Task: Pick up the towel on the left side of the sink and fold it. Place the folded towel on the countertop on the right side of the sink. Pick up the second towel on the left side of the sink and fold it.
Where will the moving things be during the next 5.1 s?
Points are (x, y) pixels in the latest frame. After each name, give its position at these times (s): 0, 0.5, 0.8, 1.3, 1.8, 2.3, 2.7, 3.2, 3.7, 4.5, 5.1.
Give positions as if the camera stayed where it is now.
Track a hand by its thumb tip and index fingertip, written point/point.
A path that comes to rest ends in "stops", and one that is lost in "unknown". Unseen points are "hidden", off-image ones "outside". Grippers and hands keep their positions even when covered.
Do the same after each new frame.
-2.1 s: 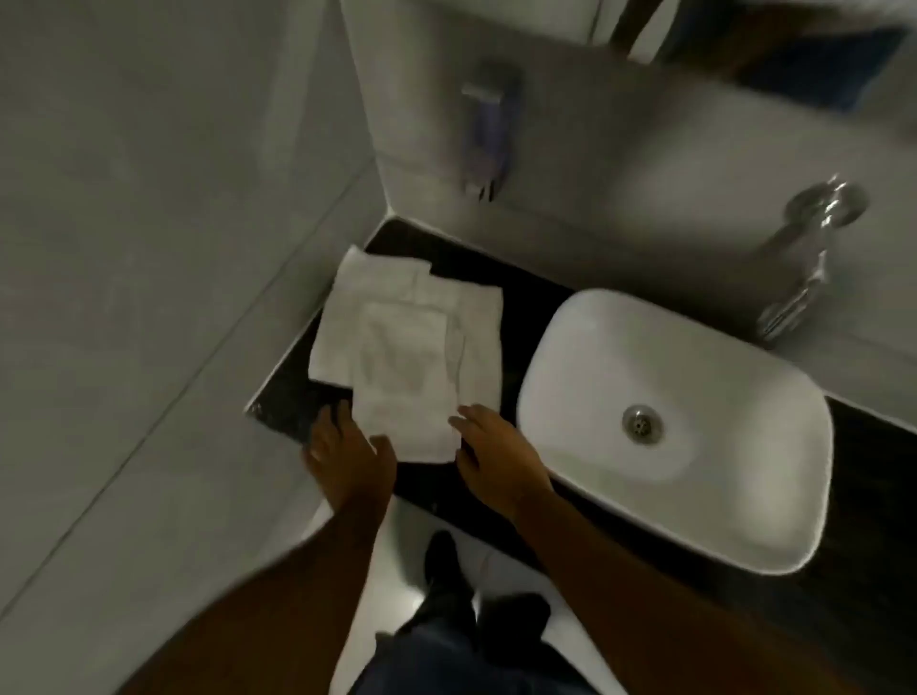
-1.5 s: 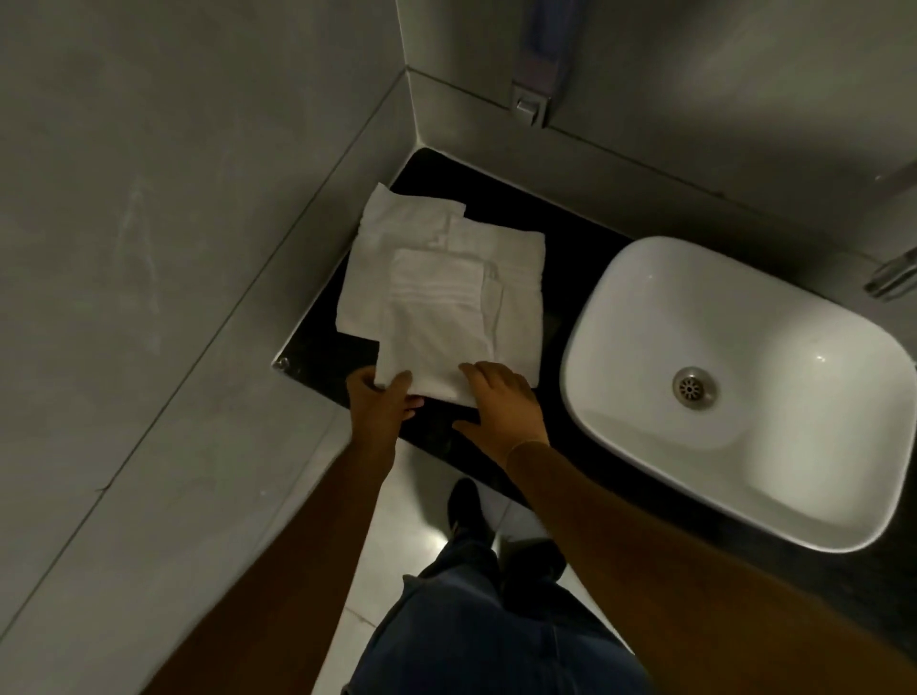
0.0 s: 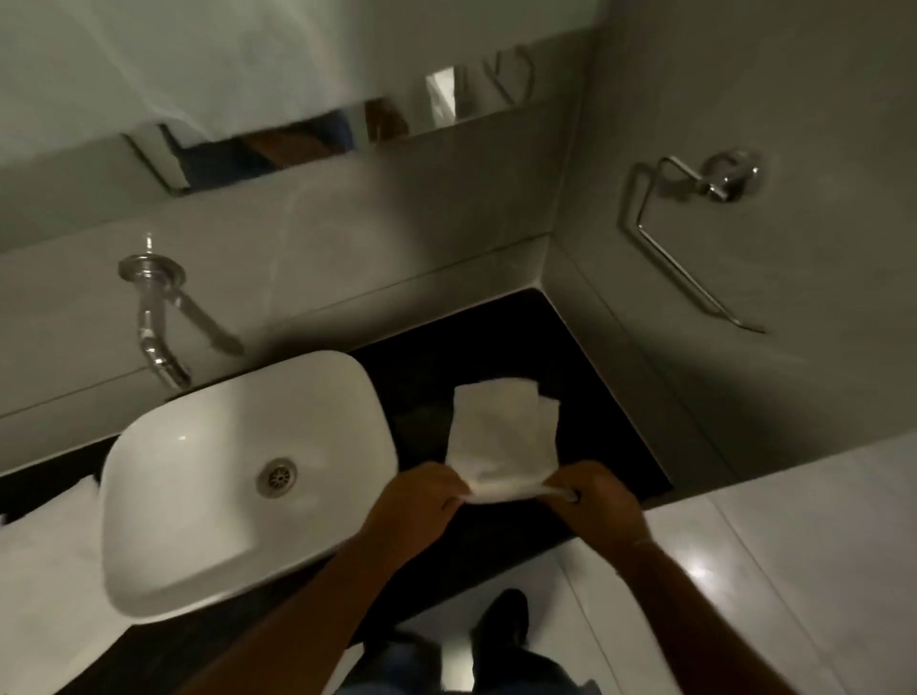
white hand towel: (503, 438) (502, 465) (500, 460) (494, 441) (492, 465) (500, 463) (493, 452) (515, 425) (528, 324) (521, 311) hidden
left hand: (454, 496)/(465, 492) (469, 552)/(474, 540) (470, 532)/(472, 524) (462, 514)/(465, 483) (476, 517)/(479, 475) (490, 458)/(488, 442) (510, 473)/(474, 459) (526, 452)/(514, 442) (450, 513)/(457, 487) (345, 456)/(331, 404) (49, 667)/(19, 623)
right hand: (541, 503)/(546, 500) (536, 520)/(540, 518) (524, 552)/(528, 522) (521, 477)/(527, 463) (506, 515)/(506, 490) (511, 506)/(517, 467) (515, 476)/(528, 469) (529, 519)/(531, 478) (546, 380)/(541, 356) (422, 381)/(414, 342) (124, 596)/(84, 570)

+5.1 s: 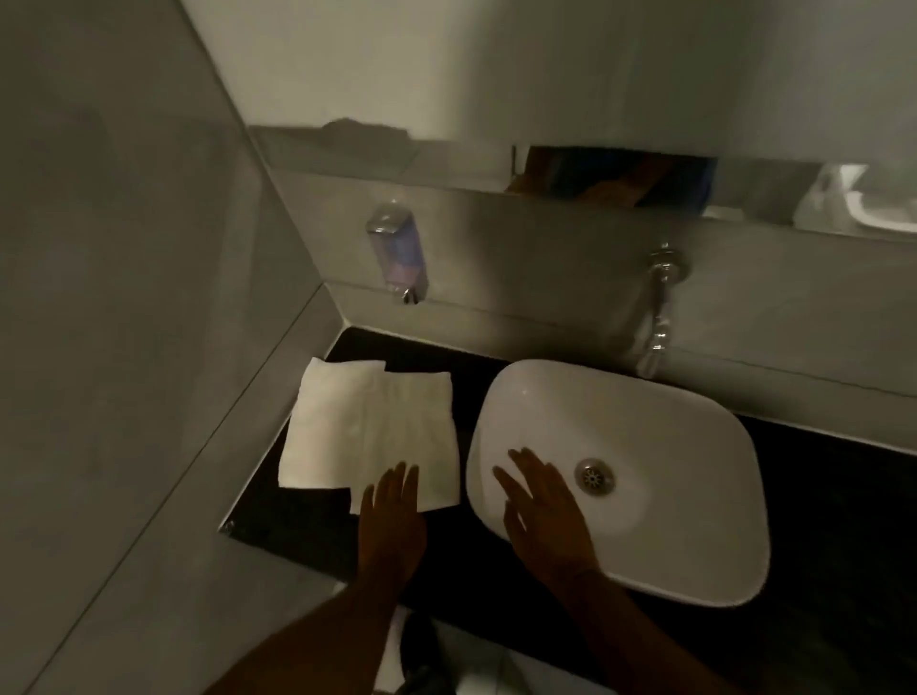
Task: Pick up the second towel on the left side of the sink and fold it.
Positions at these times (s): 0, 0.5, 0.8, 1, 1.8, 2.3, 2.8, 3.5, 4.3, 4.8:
white hand towel: (408, 437) (399, 435) (394, 468) (392, 477) (397, 485) (391, 485) (398, 482) (389, 522) (386, 509) (379, 515)
left hand: (419, 510)/(415, 464) (373, 526)/(381, 508) (348, 532)/(359, 523) (338, 534)/(357, 512) (351, 560)/(366, 554) (363, 529)/(372, 509) (375, 499)/(363, 503) (351, 531)/(362, 512) (367, 523)/(356, 493) (397, 524)/(394, 530)
right hand: (513, 508)/(500, 468) (417, 534)/(406, 496) (406, 536)/(407, 529) (422, 527)/(428, 542) (419, 530)/(420, 527) (403, 539)/(403, 514) (395, 549)/(400, 524) (391, 545)/(398, 526) (390, 552)/(414, 523) (371, 550)/(395, 543)

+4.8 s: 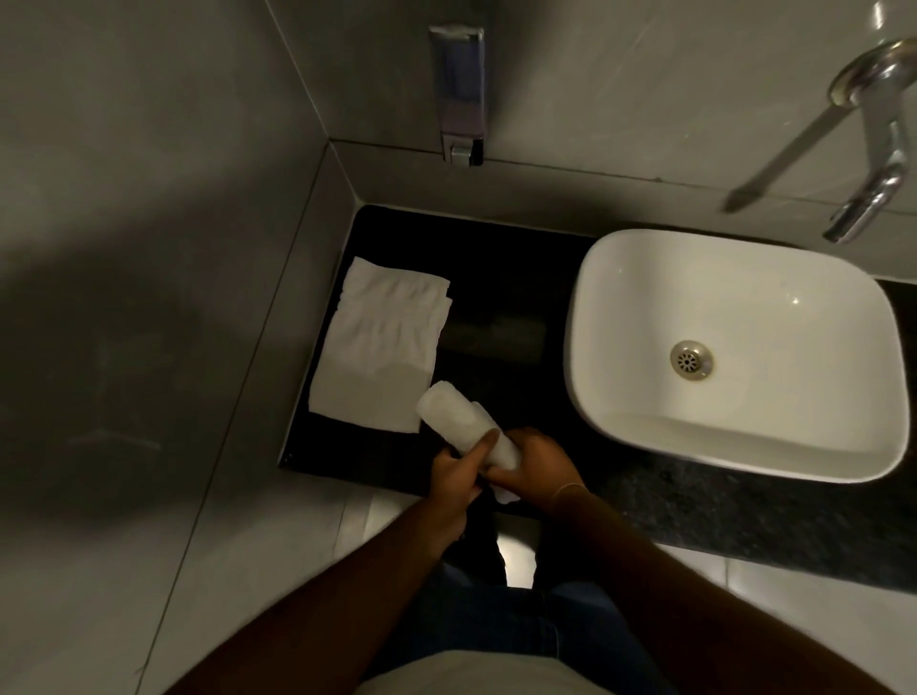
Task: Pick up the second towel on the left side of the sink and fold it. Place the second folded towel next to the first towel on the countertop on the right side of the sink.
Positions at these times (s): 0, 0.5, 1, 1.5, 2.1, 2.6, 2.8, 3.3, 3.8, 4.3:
white hand towel: (468, 428) (527, 428) (827, 413) outside outside outside outside outside outside outside
left hand: (500, 439)/(486, 441) (541, 414)/(550, 423) (798, 346)/(786, 336) outside (909, 418)/(905, 408) outside outside outside outside outside
right hand: (481, 471)/(497, 457) (531, 479)/(558, 444) (811, 477)/(805, 436) outside outside outside outside outside outside outside

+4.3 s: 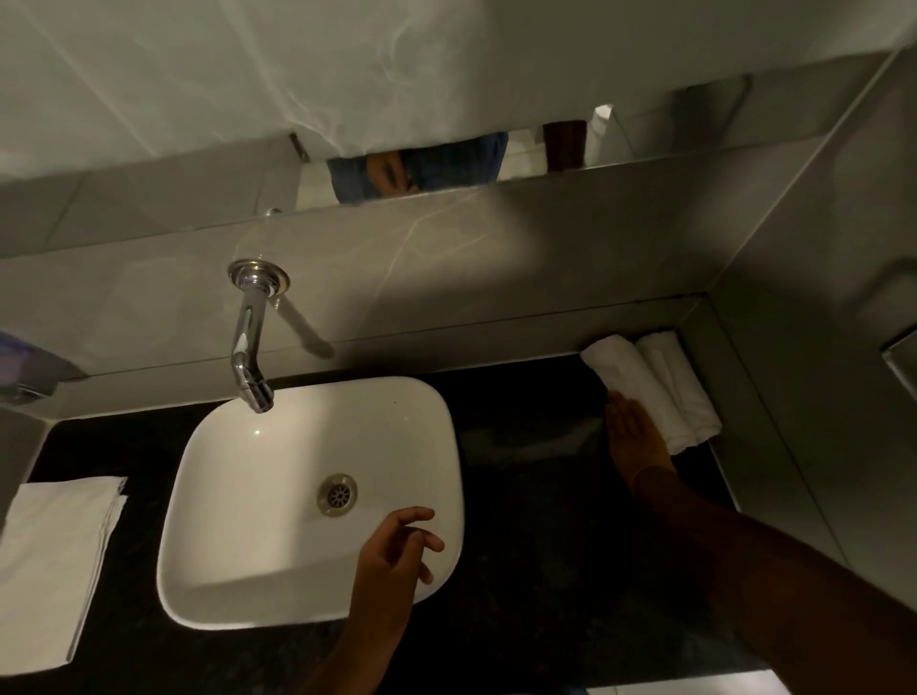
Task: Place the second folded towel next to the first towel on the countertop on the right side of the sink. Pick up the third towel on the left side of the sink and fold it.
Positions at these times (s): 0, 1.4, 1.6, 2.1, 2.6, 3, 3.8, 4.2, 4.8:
white hand towel: (53, 573) (53, 573) (53, 573) (69, 543) (95, 592) (96, 612) (92, 620) (96, 619) (112, 619)
left hand: (415, 536)/(432, 521) (94, 553)/(75, 506) (40, 627)/(36, 584) outside/(2, 631) outside/(46, 667) outside (4, 693)/(13, 672) outside/(27, 686) outside/(32, 646)
right hand: (603, 442)/(622, 401) (144, 549)/(120, 533) (37, 618)/(28, 603) (19, 681)/(12, 627) (66, 661)/(74, 643) (79, 648)/(82, 637) (59, 658)/(57, 633) (48, 683)/(60, 645) (60, 636)/(93, 606)

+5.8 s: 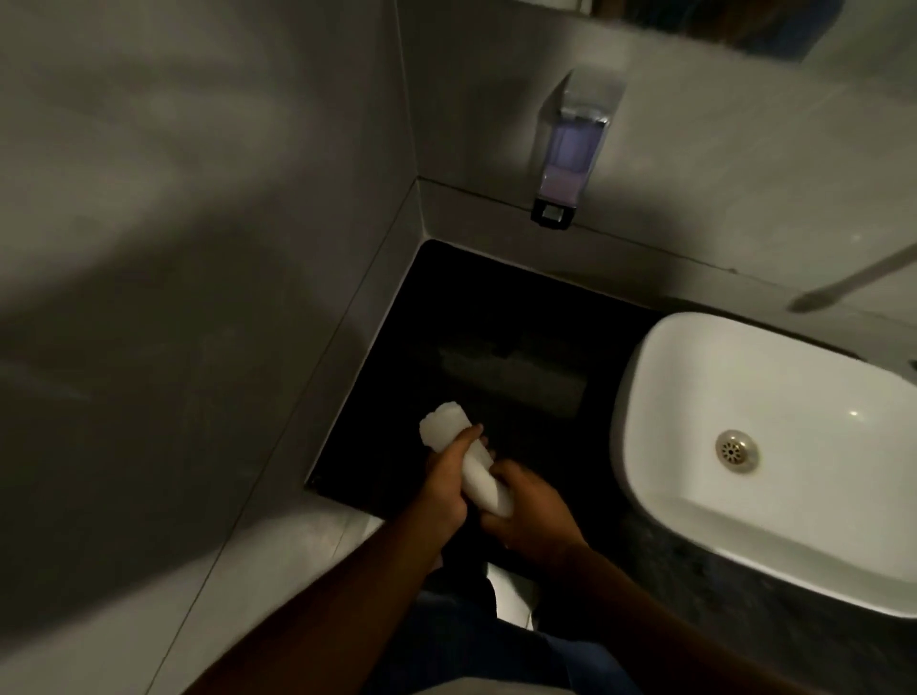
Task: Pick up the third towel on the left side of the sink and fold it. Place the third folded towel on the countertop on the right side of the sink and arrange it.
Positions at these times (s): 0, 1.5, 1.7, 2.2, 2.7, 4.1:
white hand towel: (468, 456) outside outside outside outside outside
left hand: (483, 425)/(481, 440) outside outside outside outside outside
right hand: (479, 518)/(486, 476) outside outside outside outside outside

